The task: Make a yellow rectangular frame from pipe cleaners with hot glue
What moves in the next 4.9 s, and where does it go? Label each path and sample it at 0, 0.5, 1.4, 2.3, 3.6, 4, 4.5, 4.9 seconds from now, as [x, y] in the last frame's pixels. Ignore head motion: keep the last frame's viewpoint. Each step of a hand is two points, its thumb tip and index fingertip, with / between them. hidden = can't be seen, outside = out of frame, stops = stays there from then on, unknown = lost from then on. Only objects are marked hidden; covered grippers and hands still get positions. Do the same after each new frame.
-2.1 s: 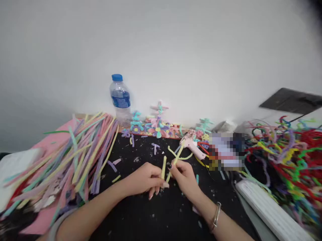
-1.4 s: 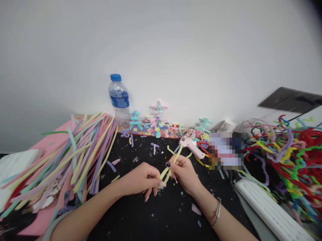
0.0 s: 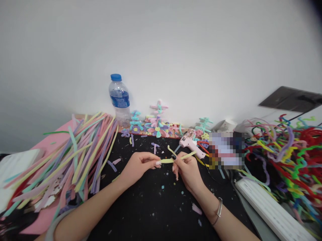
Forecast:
yellow pipe cleaner piece: [173, 161] [173, 161] [167, 168] [166, 171] [158, 171] [155, 169] [156, 168] [159, 173]
yellow pipe cleaner piece: [176, 160] [176, 161] [170, 168] [168, 170] [159, 171] [156, 169] [157, 168] [160, 173]
left hand: [160, 161]/[161, 161] [160, 166]/[160, 171] [165, 175]/[165, 183] [168, 178]/[166, 188] [163, 163]/[159, 166] [159, 159]/[156, 165] [160, 158]/[157, 165] [164, 165]/[161, 169]
right hand: [173, 155]/[177, 164] [174, 155]/[178, 164] [167, 163]/[171, 167] [169, 161]/[175, 166] [167, 163]/[170, 171] [169, 162]/[174, 172] [169, 163]/[165, 166] [168, 165]/[161, 167]

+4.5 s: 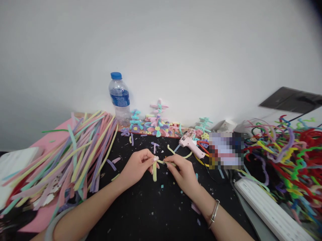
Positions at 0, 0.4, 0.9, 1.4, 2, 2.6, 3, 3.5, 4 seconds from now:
yellow pipe cleaner piece: [155, 167] [158, 172] [160, 169] [163, 170] [160, 176] [164, 177] [164, 177] [163, 174] [159, 176]
yellow pipe cleaner piece: [156, 167] [159, 172] [161, 169] [164, 170] [162, 176] [165, 177] [165, 177] [164, 174] [160, 176]
left hand: [159, 157]/[156, 164] [163, 164]/[160, 168] [160, 162]/[160, 166] [163, 165]/[164, 169] [163, 167]/[161, 172] [164, 167]/[163, 171] [165, 168]/[165, 169] [163, 165]/[160, 168] [163, 162]/[161, 160]
right hand: [168, 163]/[164, 166] [168, 165]/[161, 166] [170, 159]/[166, 163] [169, 163]/[164, 161] [167, 165]/[164, 170] [167, 164]/[169, 173] stops

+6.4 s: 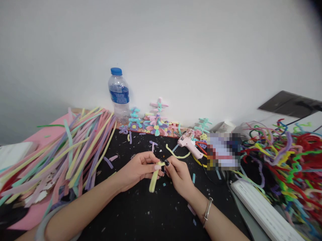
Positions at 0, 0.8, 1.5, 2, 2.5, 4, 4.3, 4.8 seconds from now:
yellow pipe cleaner piece: [154, 176] [156, 169] [156, 171] [158, 171] [161, 162] [151, 157] [166, 155] [153, 151]
yellow pipe cleaner piece: [155, 177] [158, 170] [158, 171] [160, 170] [163, 161] [167, 152] [170, 151] [163, 158]
left hand: [161, 166]/[158, 164] [159, 166]/[161, 163] [160, 167]/[161, 165] [161, 167]/[163, 163] [155, 164]/[162, 162] [142, 142]/[142, 139] [149, 146]/[149, 144] [156, 154]/[155, 160]
right hand: [166, 162]/[169, 173] [165, 170]/[160, 161] [166, 164]/[160, 162] [168, 162]/[166, 160] [171, 160]/[168, 158] [175, 154]/[176, 154] [177, 152]/[175, 150] [170, 160]/[170, 159]

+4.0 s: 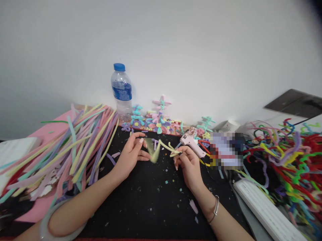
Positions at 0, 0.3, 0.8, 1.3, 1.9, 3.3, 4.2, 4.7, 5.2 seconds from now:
yellow pipe cleaner piece: [153, 155] [169, 153] [155, 148] [161, 160] [155, 144] [162, 146] [157, 142] [156, 140] [155, 140]
yellow pipe cleaner piece: [170, 150] [173, 149] [166, 156] [166, 163] [160, 157] [165, 154] [163, 149] [163, 144] [162, 143]
pink hot glue gun: [191, 142] [191, 142] [191, 142] [191, 142] [191, 142] [191, 142] [191, 139] [201, 135] [183, 152]
left hand: [144, 139]/[145, 137] [152, 144]/[152, 142] [158, 152]/[158, 158] [159, 161]/[160, 165] [153, 146]/[151, 156] [154, 150]/[156, 154] [147, 146]/[151, 148] [145, 144]/[148, 148] [147, 146]/[151, 150]
right hand: [178, 153]/[178, 152] [180, 151]/[178, 148] [173, 158]/[173, 157] [170, 159]/[167, 158] [168, 162]/[163, 164] [174, 158]/[169, 160] [182, 149]/[184, 139] [201, 141]/[200, 136] [177, 158]/[177, 158]

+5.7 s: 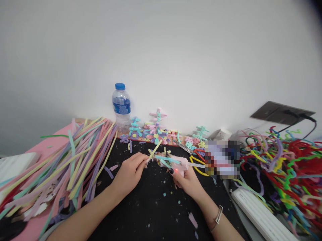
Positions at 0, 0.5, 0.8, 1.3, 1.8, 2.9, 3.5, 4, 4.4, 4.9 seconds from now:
pink hot glue gun: [176, 163] [174, 164] [175, 164] [177, 162] [179, 161] [183, 160] [185, 158] [179, 161] [183, 158] [182, 159]
right hand: [172, 171]/[171, 173] [171, 171]/[168, 172] [172, 170]/[171, 173] [173, 168]/[170, 169] [176, 167]/[174, 169] [178, 164]/[177, 168] [180, 161]/[180, 167] [175, 168]/[172, 168] [177, 164]/[180, 174] [177, 165]/[179, 174]

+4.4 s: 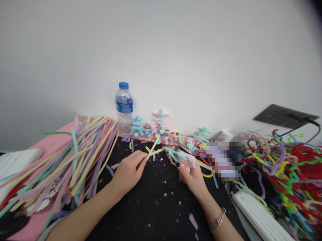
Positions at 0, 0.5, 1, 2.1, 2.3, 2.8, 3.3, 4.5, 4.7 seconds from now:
yellow pipe cleaner piece: [153, 150] [153, 150] [154, 150] [154, 151] [153, 151] [151, 147] [162, 160] [165, 166] [165, 166]
yellow pipe cleaner piece: [159, 151] [159, 152] [160, 152] [160, 152] [158, 152] [158, 146] [169, 165] [171, 167] [171, 167]
pink hot glue gun: [185, 159] [183, 159] [179, 162] [178, 162] [180, 161] [189, 153] [184, 154] [184, 151] [184, 151]
left hand: [145, 158]/[150, 159] [146, 159]/[151, 160] [147, 159]/[151, 161] [147, 160]/[151, 160] [146, 159]/[150, 159] [143, 155]/[147, 156] [151, 162]/[155, 168] [155, 168]/[157, 174] [155, 168]/[157, 174]
right hand: [179, 164]/[181, 174] [178, 166]/[180, 175] [175, 169]/[171, 169] [174, 169]/[172, 171] [176, 166]/[173, 165] [188, 158]/[187, 152] [179, 167]/[183, 148] [173, 167]/[171, 161] [174, 166]/[172, 163]

